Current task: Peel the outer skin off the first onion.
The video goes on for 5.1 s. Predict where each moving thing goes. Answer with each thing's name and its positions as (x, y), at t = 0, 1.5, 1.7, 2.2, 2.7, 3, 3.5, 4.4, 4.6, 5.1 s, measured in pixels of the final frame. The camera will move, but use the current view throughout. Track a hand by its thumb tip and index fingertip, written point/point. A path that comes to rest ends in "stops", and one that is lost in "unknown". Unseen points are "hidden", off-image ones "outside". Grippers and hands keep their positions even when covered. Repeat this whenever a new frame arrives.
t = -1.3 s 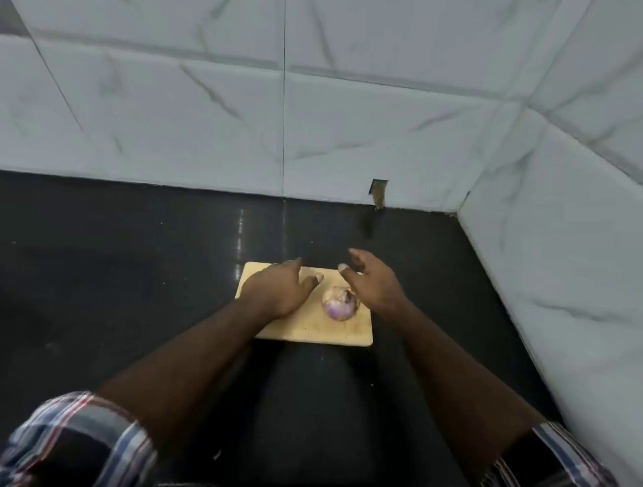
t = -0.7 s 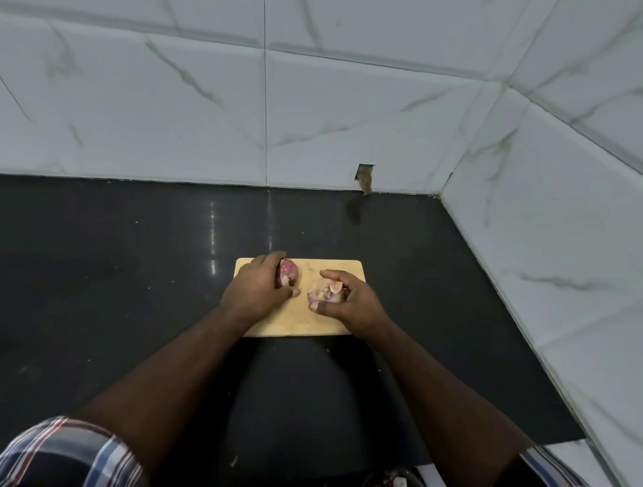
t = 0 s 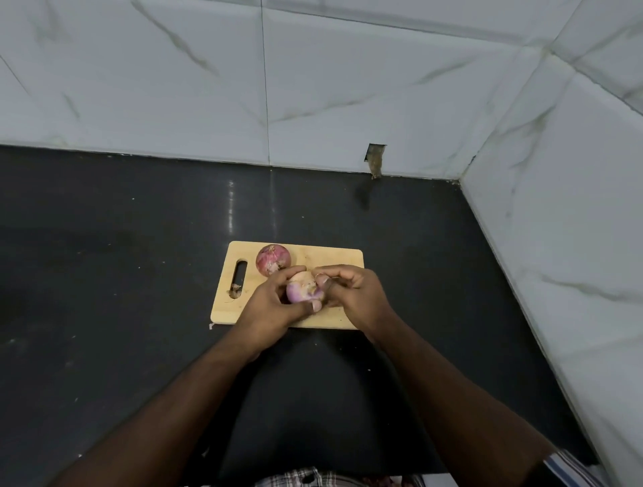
left hand: (323, 308)/(309, 270) (299, 287)/(306, 268) (300, 289)/(301, 271) (302, 294)/(303, 267) (308, 299)/(304, 264) (305, 299)/(303, 264) (319, 296)/(310, 262) (294, 280)/(311, 258) stops
right hand: (322, 279)/(314, 273) (321, 285)/(316, 270) (322, 288)/(317, 278) (337, 275)/(334, 265) (314, 286)/(314, 271) (325, 279)/(319, 274) (316, 287)/(317, 273) (313, 324)/(316, 287) (310, 324)/(313, 282) (309, 317)/(314, 278)

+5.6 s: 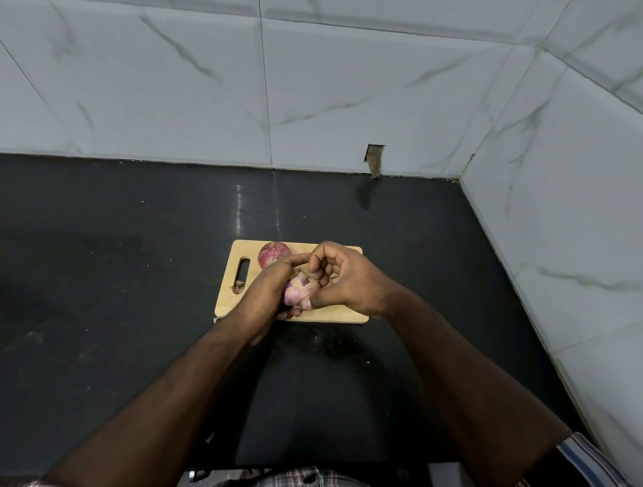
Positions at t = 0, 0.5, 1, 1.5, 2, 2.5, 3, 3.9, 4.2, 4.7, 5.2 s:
pale purple onion: (299, 290) (298, 288) (289, 280) (294, 283) (297, 281) (298, 283) (298, 282) (297, 285) (293, 283) (297, 287) (289, 281)
left hand: (298, 269)/(321, 259) (297, 265)/(322, 261) (279, 258)/(307, 257) (288, 252)/(310, 275) (286, 242)/(307, 280) (290, 243)/(307, 282) (290, 251)/(306, 278) (287, 246)/(307, 272) (288, 246)/(304, 273) (291, 251)/(305, 278) (277, 247)/(298, 273)
right hand: (306, 309)/(313, 275) (306, 301)/(307, 272) (316, 287)/(312, 286) (291, 301)/(293, 260) (297, 295)/(303, 263) (301, 298)/(303, 270) (299, 297)/(306, 269) (297, 294)/(296, 267) (301, 289)/(302, 276) (309, 280)/(303, 267) (324, 279)/(309, 272)

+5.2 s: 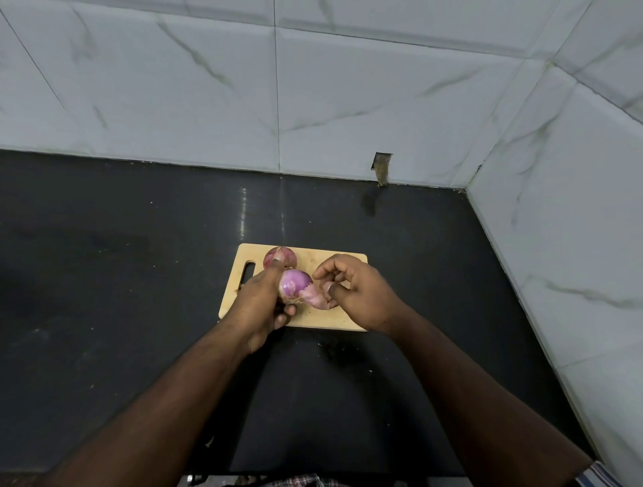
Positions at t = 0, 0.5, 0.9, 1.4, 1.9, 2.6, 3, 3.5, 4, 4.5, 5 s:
large piece of pink onion skin: (315, 296) (325, 285) (320, 328) stops
left hand: (284, 252)/(303, 278) (299, 260)/(304, 276) (286, 268)/(298, 277) (299, 278)/(309, 268) (295, 274)/(306, 264) (289, 265)/(311, 273) (290, 253)/(309, 267) (274, 254)/(299, 278) (278, 248)/(313, 287) (291, 258)/(314, 285) (273, 248)/(303, 283)
right hand: (329, 285)/(315, 278) (323, 280)/(322, 279) (340, 262)/(340, 246) (285, 309)/(296, 266) (300, 298)/(302, 262) (311, 284)/(313, 254) (303, 282)/(306, 255) (328, 276)/(318, 251) (299, 278)/(300, 259) (300, 286)/(299, 257) (323, 265)/(314, 240)

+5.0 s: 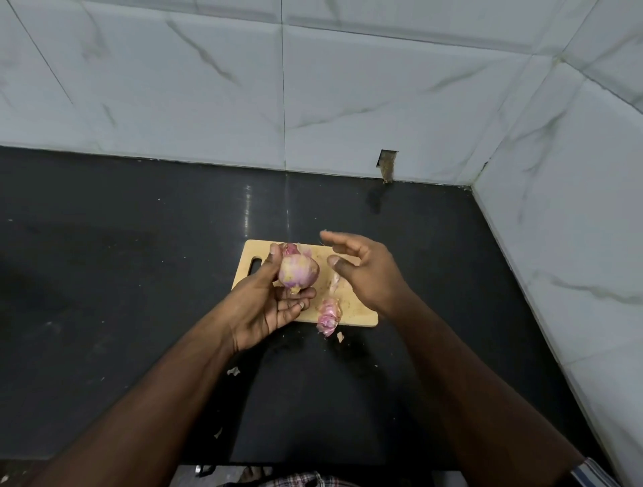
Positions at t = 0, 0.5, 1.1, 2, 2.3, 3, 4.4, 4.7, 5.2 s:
pale purple onion: (297, 272) (310, 264) (310, 274) (306, 272) (312, 275) (306, 269) (307, 276) stops
left hand: (280, 243)/(309, 278) (315, 282)/(310, 245) (314, 282)/(314, 252) (313, 281)/(312, 252) (314, 283)/(315, 255) (317, 282)/(310, 252) (317, 287)/(313, 256) stops
right hand: (329, 260)/(321, 236) (318, 263)/(314, 238) (320, 271)/(309, 260) (322, 268)/(327, 269) (332, 257)/(321, 250) (324, 265)/(317, 254) (328, 276)/(318, 247) (327, 277)/(317, 261) (337, 266)/(319, 254)

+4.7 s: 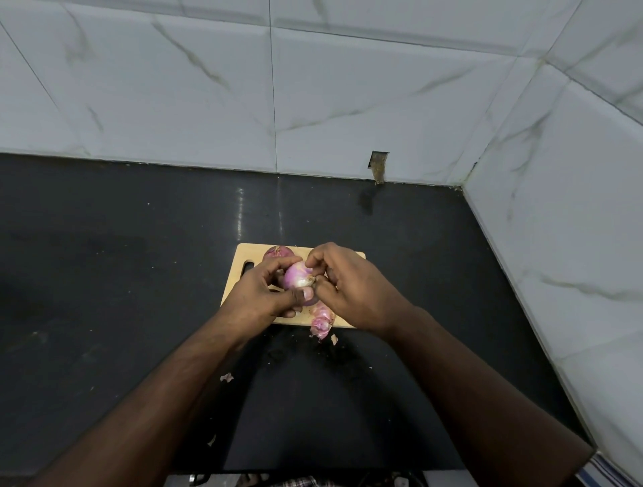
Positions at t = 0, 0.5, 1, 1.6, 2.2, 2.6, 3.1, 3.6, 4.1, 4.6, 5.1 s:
left hand: (311, 293)/(308, 262) (306, 293)/(304, 261) (308, 297)/(308, 263) (311, 303)/(315, 271) (307, 295)/(310, 259) (306, 305)/(305, 262) (315, 304)/(308, 261) (315, 306)/(308, 268) (306, 293)/(305, 260) (312, 307)/(304, 275) (310, 302)/(306, 275)
right hand: (320, 280)/(310, 264) (329, 269)/(312, 258) (332, 267)/(319, 258) (322, 284)/(301, 269) (335, 262)/(322, 256) (334, 256)/(325, 248) (312, 290)/(308, 260) (313, 291)/(307, 260) (340, 266)/(321, 252) (315, 296)/(305, 266) (330, 285)/(311, 263)

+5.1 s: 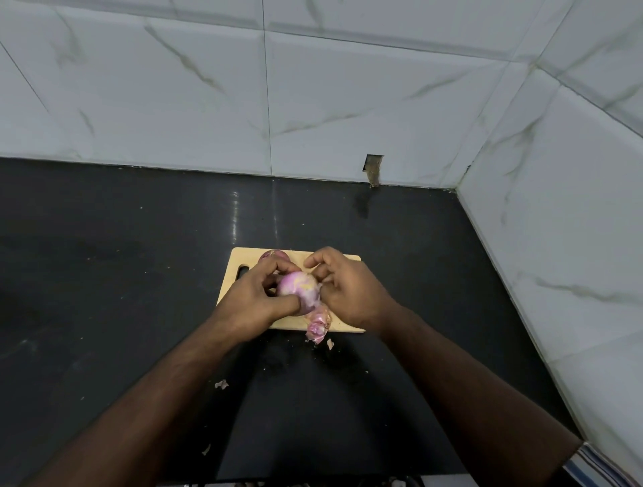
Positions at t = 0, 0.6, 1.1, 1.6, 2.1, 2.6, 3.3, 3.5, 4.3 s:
pale purple onion: (299, 292) (296, 293) (285, 284) (292, 284) (296, 286) (291, 273) (302, 283) stops
left hand: (305, 307)/(302, 279) (292, 297)/(305, 270) (279, 272)/(295, 279) (283, 258)/(297, 285) (287, 261)/(295, 290) (288, 257)/(307, 281) (298, 253)/(317, 277) (298, 254)/(317, 275) (297, 250)/(321, 273)
right hand: (325, 289)/(306, 268) (317, 294)/(303, 273) (306, 300)/(300, 259) (294, 303)/(305, 274) (297, 304)/(317, 281) (300, 287)/(304, 250) (294, 299)/(312, 272) (296, 299)/(315, 274) (294, 293)/(311, 267)

